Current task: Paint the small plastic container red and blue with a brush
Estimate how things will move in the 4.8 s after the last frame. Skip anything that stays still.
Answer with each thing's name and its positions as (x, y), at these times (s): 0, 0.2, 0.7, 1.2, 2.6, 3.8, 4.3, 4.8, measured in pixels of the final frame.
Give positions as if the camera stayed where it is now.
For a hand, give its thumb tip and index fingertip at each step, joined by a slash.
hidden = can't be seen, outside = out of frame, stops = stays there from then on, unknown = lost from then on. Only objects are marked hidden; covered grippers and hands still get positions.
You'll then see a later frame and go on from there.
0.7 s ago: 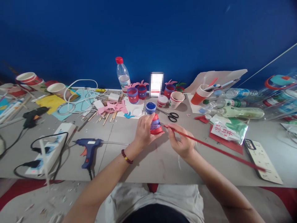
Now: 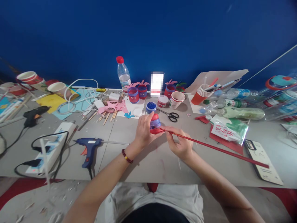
red and blue plastic container: (155, 124) (155, 124) (154, 123) (155, 122) (162, 121) (161, 122) (161, 120) (164, 120)
long red paintbrush: (212, 147) (215, 145) (209, 156) (218, 157) (226, 124) (223, 150) (236, 134) (210, 131)
right hand: (168, 132)/(163, 129) (170, 130)/(167, 127) (168, 133)/(163, 129) (172, 135)/(170, 133) (180, 122)/(182, 118) (173, 130)/(169, 126) (182, 121)/(182, 116) unknown

